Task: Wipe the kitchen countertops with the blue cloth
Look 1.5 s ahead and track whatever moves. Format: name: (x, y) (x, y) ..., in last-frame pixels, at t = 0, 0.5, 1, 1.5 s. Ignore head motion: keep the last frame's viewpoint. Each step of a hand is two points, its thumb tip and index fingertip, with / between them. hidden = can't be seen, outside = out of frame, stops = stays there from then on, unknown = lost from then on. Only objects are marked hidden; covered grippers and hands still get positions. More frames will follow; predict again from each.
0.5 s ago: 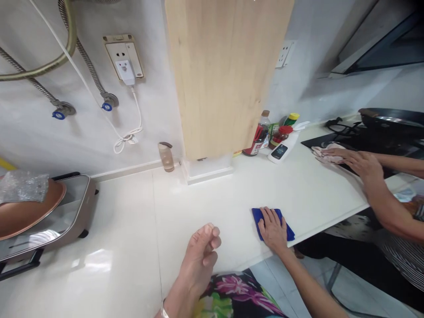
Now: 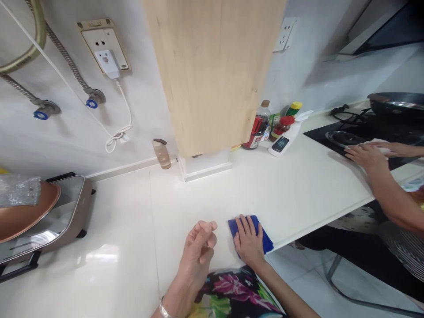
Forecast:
blue cloth: (250, 236) (241, 205) (243, 210) (242, 210)
left hand: (212, 225)/(210, 233) (206, 233)/(205, 240) outside outside
right hand: (238, 234)/(236, 218) (231, 205)/(228, 194) (233, 211)/(230, 197) (234, 212)/(230, 198)

